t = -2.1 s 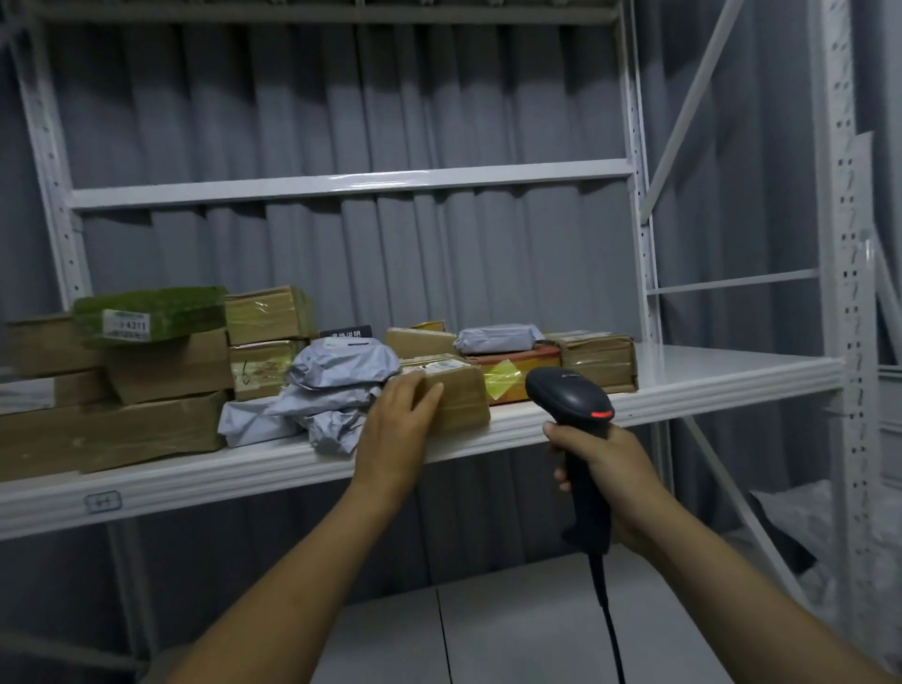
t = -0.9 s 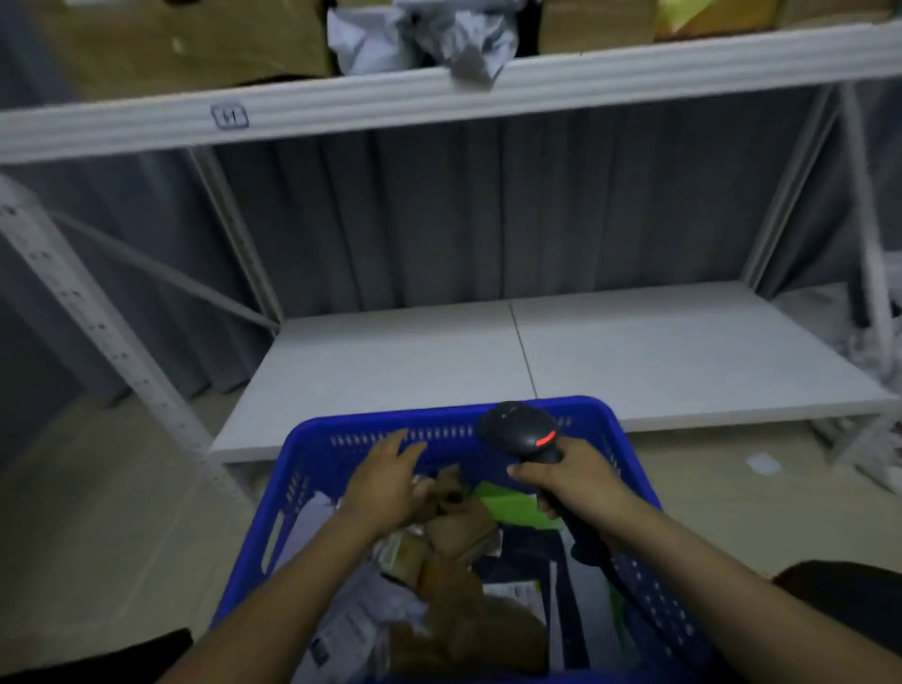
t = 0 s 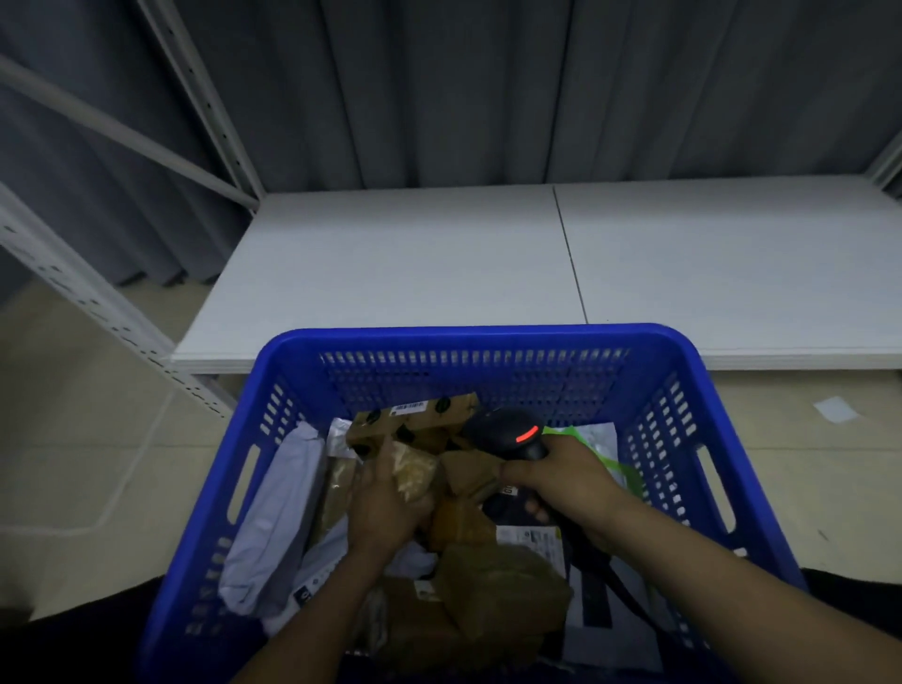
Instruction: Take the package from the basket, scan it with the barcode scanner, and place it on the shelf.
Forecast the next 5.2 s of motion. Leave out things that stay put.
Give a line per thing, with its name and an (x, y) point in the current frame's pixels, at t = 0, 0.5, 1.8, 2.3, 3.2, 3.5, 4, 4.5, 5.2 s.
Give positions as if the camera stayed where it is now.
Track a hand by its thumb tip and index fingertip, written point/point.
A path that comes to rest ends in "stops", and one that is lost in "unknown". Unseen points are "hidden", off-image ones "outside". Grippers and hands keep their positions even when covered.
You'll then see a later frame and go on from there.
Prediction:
black barcode scanner: (527, 457) (608, 423) (576, 457) (577, 468) outside outside hidden hidden hidden
small box with yellow tape: (411, 472) (490, 462) (346, 393) (344, 402) (697, 410) outside hidden hidden outside
left hand: (432, 495)/(385, 439) (470, 463)/(425, 391) (322, 406)/(299, 372) (325, 422)/(296, 376) (726, 467)/(509, 270) outside unknown
right hand: (499, 470)/(506, 469) (565, 392)/(558, 400) (537, 470)/(553, 481) (540, 493)/(567, 514) (838, 395)/(832, 358) outside unknown

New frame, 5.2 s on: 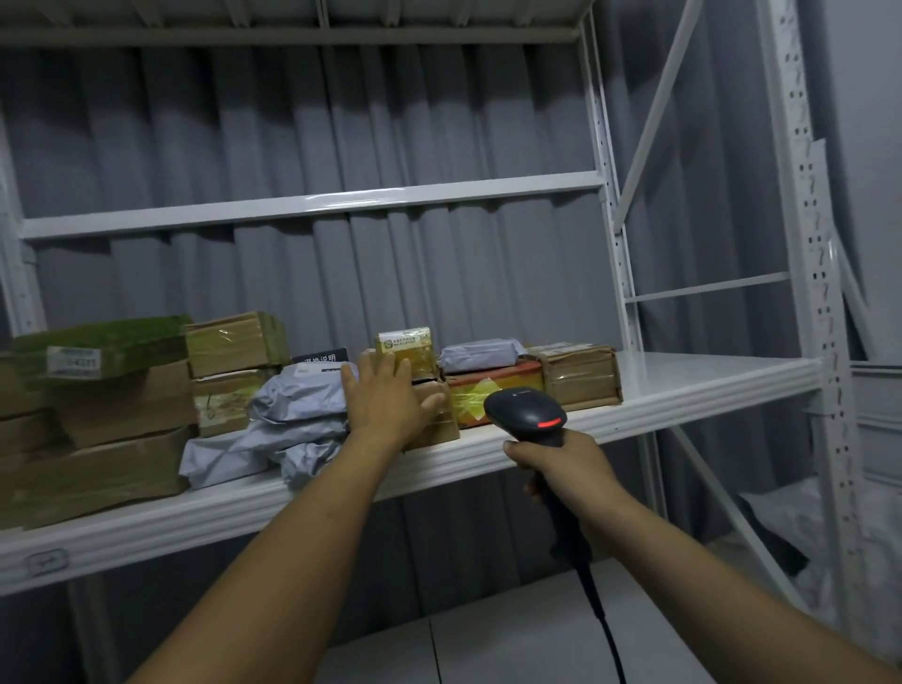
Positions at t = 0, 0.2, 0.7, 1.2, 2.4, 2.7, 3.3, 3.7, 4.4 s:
black barcode scanner: (541, 448) (523, 496) outside outside outside outside outside outside outside
left hand: (443, 388)/(406, 362) (419, 412)/(389, 380) outside outside outside outside outside outside outside
right hand: (504, 446)/(514, 454) (481, 490)/(492, 498) outside outside outside outside outside outside outside

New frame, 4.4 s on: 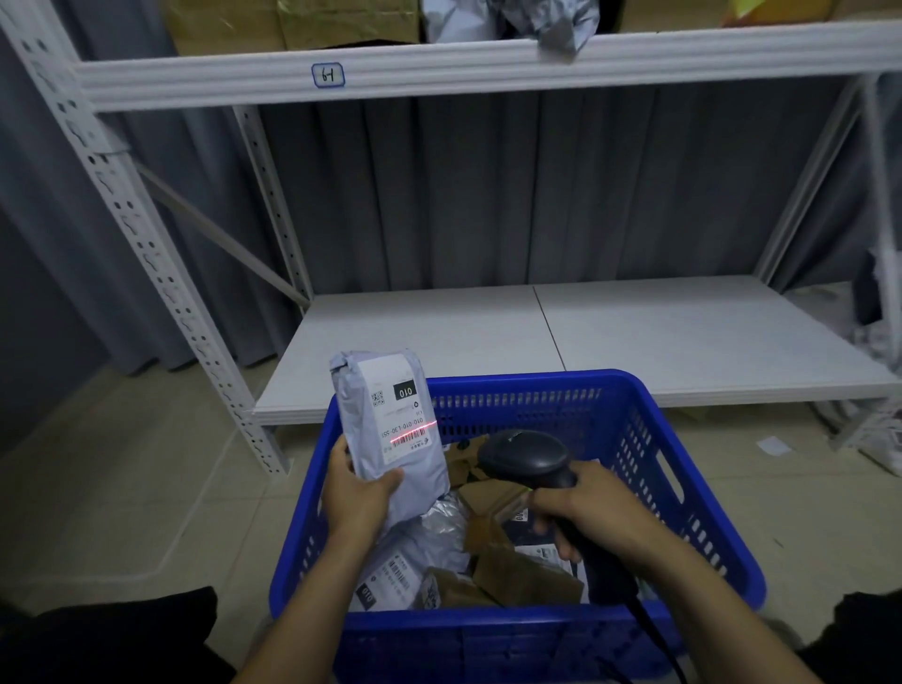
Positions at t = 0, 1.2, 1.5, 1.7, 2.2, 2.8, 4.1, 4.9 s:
black barcode scanner: (552, 488) (641, 123) outside outside outside outside (587, 423) (572, 417)
gray poly mailer: (390, 434) outside hidden outside outside outside hidden hidden
long box with green leaf print: (465, 458) hidden hidden hidden hidden hidden (448, 457) (490, 411)
left hand: (402, 473)/(366, 441) (532, 201)/(495, 101) outside outside outside outside (495, 466)/(478, 437) (513, 426)/(487, 402)
right hand: (527, 502)/(538, 526) (579, 132)/(585, 120) outside outside outside outside (564, 425)/(570, 432) (551, 421)/(556, 425)

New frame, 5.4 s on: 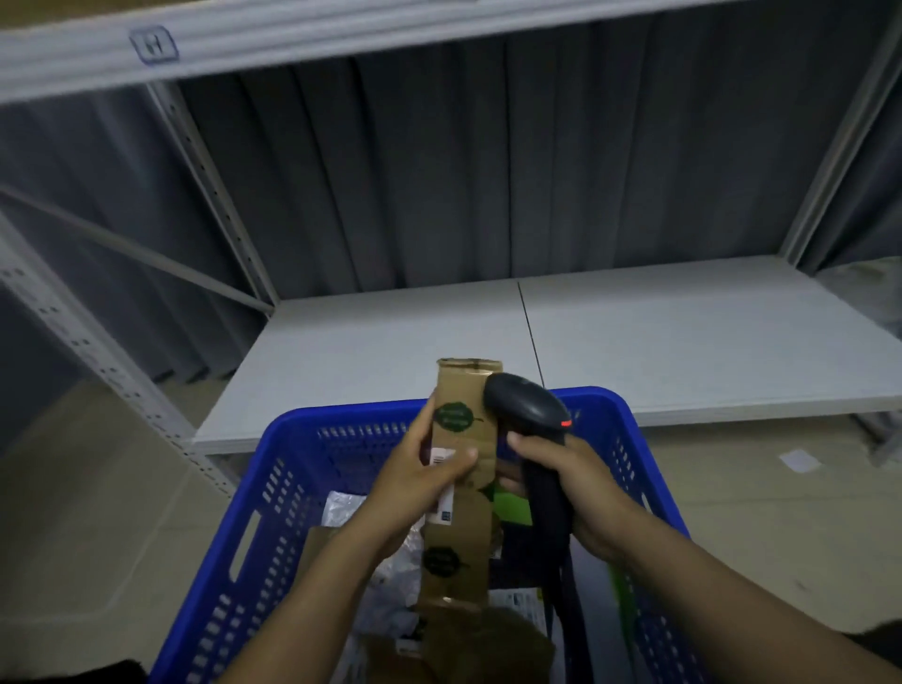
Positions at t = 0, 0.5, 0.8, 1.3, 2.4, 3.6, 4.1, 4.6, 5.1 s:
black barcode scanner: (538, 443) (548, 456) (542, 451) (511, 499) (659, 383) outside outside outside (682, 440)
long box with green leaf print: (459, 482) (438, 497) (457, 479) (356, 510) (599, 314) outside outside outside hidden
left hand: (475, 449)/(450, 390) (434, 484)/(418, 431) (458, 553)/(431, 426) (336, 560)/(335, 479) (532, 362)/(504, 316) outside outside outside (551, 414)/(536, 357)
right hand: (504, 443)/(494, 429) (513, 451)/(502, 449) (509, 440)/(490, 443) (484, 517)/(500, 519) (593, 402)/(600, 371) outside outside outside (636, 451)/(654, 466)

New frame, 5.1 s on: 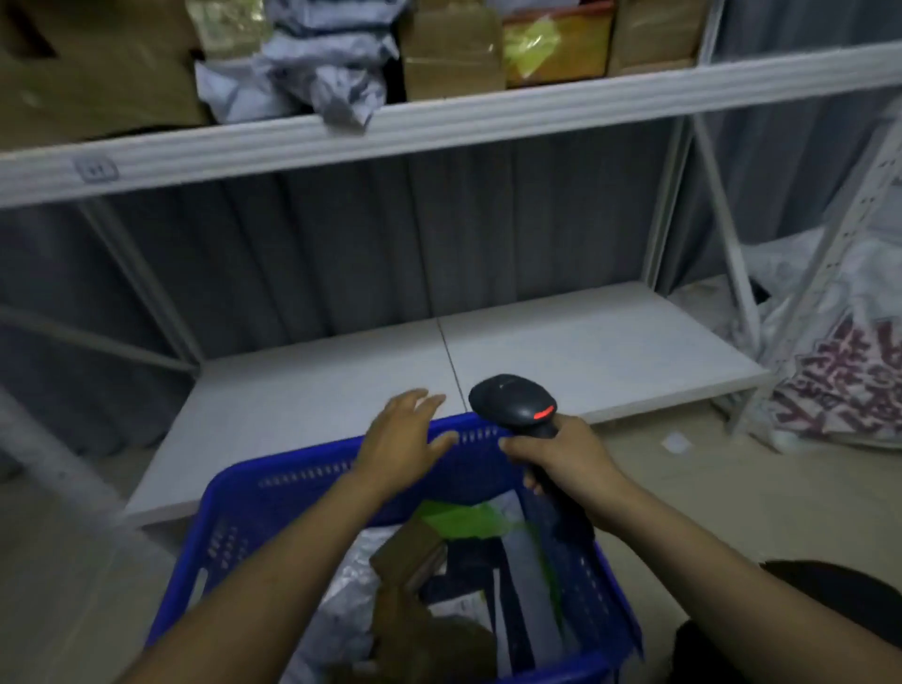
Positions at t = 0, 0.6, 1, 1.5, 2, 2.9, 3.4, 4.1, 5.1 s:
black barcode scanner: (531, 434) (482, 510) (485, 500) (474, 491) (474, 500) (473, 534) (469, 526) (446, 410) (59, 93)
brown box with red-and-white tape: (409, 554) (410, 541) (418, 533) (423, 527) (395, 535) (334, 545) (343, 535) (323, 419) outside
left hand: (453, 431)/(440, 389) (410, 567)/(391, 546) (421, 567)/(397, 531) (405, 520)/(406, 503) (388, 556)/(354, 498) (335, 565)/(305, 554) (334, 561)/(320, 547) (318, 416)/(279, 353) outside
right hand: (504, 447)/(516, 455) (462, 517)/(470, 517) (464, 505)/(470, 508) (450, 494)/(446, 493) (444, 493)/(439, 496) (448, 546)/(459, 556) (441, 539)/(451, 548) (416, 439)/(422, 418) (2, 86)/(38, 104)

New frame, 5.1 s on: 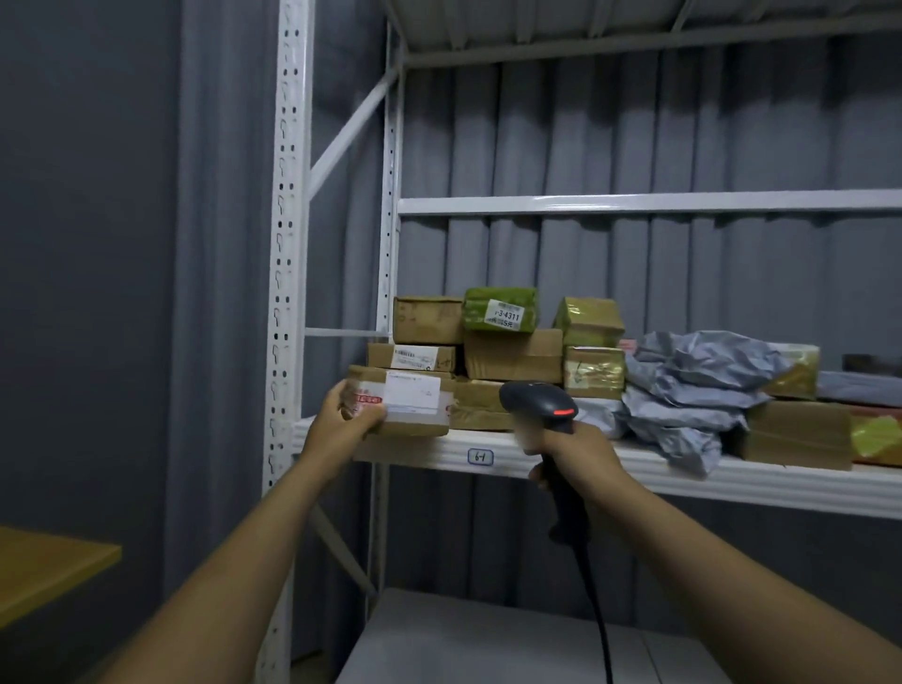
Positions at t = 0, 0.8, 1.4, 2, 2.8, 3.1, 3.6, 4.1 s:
black barcode scanner: (550, 444) (545, 463) outside outside outside outside outside outside
left hand: (385, 408)/(355, 381) (421, 453)/(404, 408) outside outside outside outside outside outside
right hand: (522, 437)/(528, 445) (514, 458)/(524, 470) outside outside outside outside outside outside

